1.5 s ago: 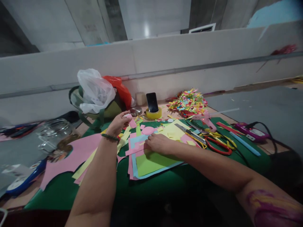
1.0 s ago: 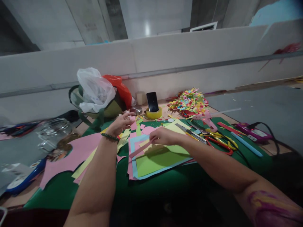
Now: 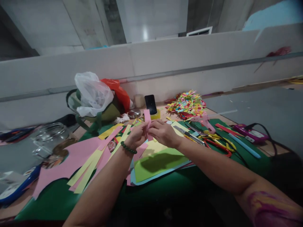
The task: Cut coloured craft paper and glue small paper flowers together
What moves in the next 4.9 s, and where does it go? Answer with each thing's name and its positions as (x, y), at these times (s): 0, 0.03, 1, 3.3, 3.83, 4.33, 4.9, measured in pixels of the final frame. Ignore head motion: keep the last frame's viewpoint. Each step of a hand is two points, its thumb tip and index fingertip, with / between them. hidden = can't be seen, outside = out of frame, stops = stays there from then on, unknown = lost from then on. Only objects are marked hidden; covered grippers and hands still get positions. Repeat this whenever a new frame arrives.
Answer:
pink paper strip: (148, 124) (148, 123) (155, 123) (159, 128) (161, 131) (150, 124) (152, 125)
yellow and black utility knife: (192, 137) (192, 137) (192, 137) (192, 137) (191, 140) (192, 119) (181, 133)
right hand: (151, 131)/(146, 132) (150, 131)/(146, 132) (154, 122)/(157, 124) (200, 136)/(204, 139) (192, 141)/(195, 139) (196, 124)/(196, 120) (185, 136)/(183, 129)

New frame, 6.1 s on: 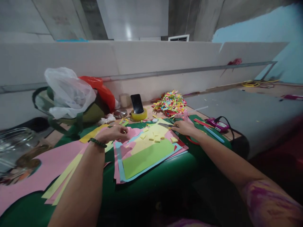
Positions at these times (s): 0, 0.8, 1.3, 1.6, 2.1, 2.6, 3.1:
pink paper strip: (130, 132) (135, 133) (131, 149) (131, 148) (134, 141) (135, 138) (140, 136)
yellow and black utility knife: (168, 127) (175, 130) stops
left hand: (131, 140)/(126, 138) (134, 135)/(131, 135) (128, 124)/(124, 130) (123, 126)/(118, 131) (136, 133)/(135, 132) (135, 135)/(134, 129) (142, 139)/(146, 137)
right hand: (171, 127)/(175, 129) (139, 134)/(137, 133) (142, 142)/(139, 143) (140, 142)/(136, 142) (140, 141)/(133, 131) (140, 134)/(138, 129) (147, 138)/(145, 140)

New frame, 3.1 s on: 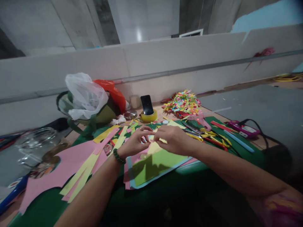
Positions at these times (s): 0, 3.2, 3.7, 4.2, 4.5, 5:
pink paper strip: (151, 139) (161, 152) (158, 141) (153, 128) stops
pink hot glue gun: (199, 119) hidden (192, 120) stops
left hand: (152, 142)/(156, 139) (156, 152)/(156, 157) (148, 136)/(151, 138) (149, 132)/(150, 131) (153, 131)/(150, 133) (153, 133)/(151, 136)

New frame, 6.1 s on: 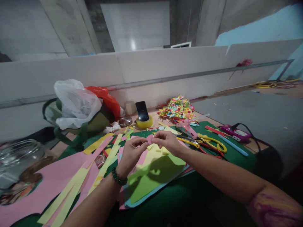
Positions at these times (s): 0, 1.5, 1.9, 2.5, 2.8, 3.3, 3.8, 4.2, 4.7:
pink paper strip: (150, 139) hidden hidden hidden hidden hidden (151, 131) stops
left hand: (149, 143)/(149, 145) (136, 135)/(131, 136) (137, 133)/(133, 136) (123, 130)/(123, 131) (126, 139)/(124, 137) (125, 130)/(123, 133) (155, 131)/(152, 132) (131, 121)/(131, 128) (152, 130)/(150, 132)
right hand: (151, 140)/(154, 142) (158, 132)/(158, 128) (162, 127)/(162, 123) (164, 124)/(161, 123) (163, 126)/(161, 126) (163, 125)/(161, 125) (154, 131)/(154, 127) (157, 131)/(156, 124) (155, 134)/(154, 128)

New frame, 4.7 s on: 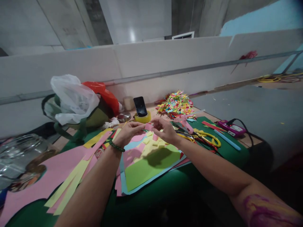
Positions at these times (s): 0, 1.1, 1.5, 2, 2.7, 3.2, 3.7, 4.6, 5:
pink paper strip: (149, 127) (149, 128) (152, 128) (154, 137) stops
pink paper strip: hidden hidden hidden (138, 151) (138, 151) (142, 146) (147, 135) (155, 157) (155, 157)
pink hot glue gun: (184, 123) (184, 123) (184, 123) (184, 123) (184, 123) (184, 123) (186, 125) (171, 145) (169, 147)
left hand: (148, 126)/(146, 127) (150, 127)/(149, 130) (155, 135)/(152, 136) (117, 131)/(114, 130) (136, 143)/(128, 145) (140, 150)/(137, 147) (145, 138)/(142, 140) (153, 160)/(151, 169) (154, 161)/(152, 169)
right hand: (151, 129)/(150, 124) (150, 130)/(150, 124) (153, 127)/(152, 119) (159, 125)/(158, 122) (164, 112)/(164, 113) (161, 116)/(160, 117) (184, 126)/(193, 131) (171, 151)/(185, 155) (169, 156)/(183, 157)

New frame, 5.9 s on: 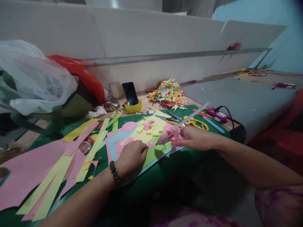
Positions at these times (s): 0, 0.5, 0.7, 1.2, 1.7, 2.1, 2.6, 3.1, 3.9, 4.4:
pink paper strip: (151, 145) (133, 123) (132, 122) (133, 122) (136, 126) (138, 126) (140, 129) (146, 126) stops
pink hot glue gun: (169, 134) (166, 106) (164, 107) (166, 109) (166, 109) (166, 109) (166, 109) hidden hidden hidden
left hand: (147, 148)/(146, 157) (136, 127)/(131, 128) (135, 126)/(129, 127) (138, 129)/(134, 132) (139, 129)/(139, 133) (140, 131)/(140, 134) (142, 132)/(143, 134) (130, 133)/(127, 133) (125, 144)/(127, 135) (121, 140)/(124, 134)
right hand: (168, 140)/(184, 142) (162, 108)/(171, 113) (161, 111)/(169, 115) (142, 128)/(138, 129) (137, 127)/(142, 128) (138, 126)/(143, 127) (138, 129)/(141, 121) (149, 113)/(149, 108) (153, 108)/(150, 109) (151, 110)/(150, 109)

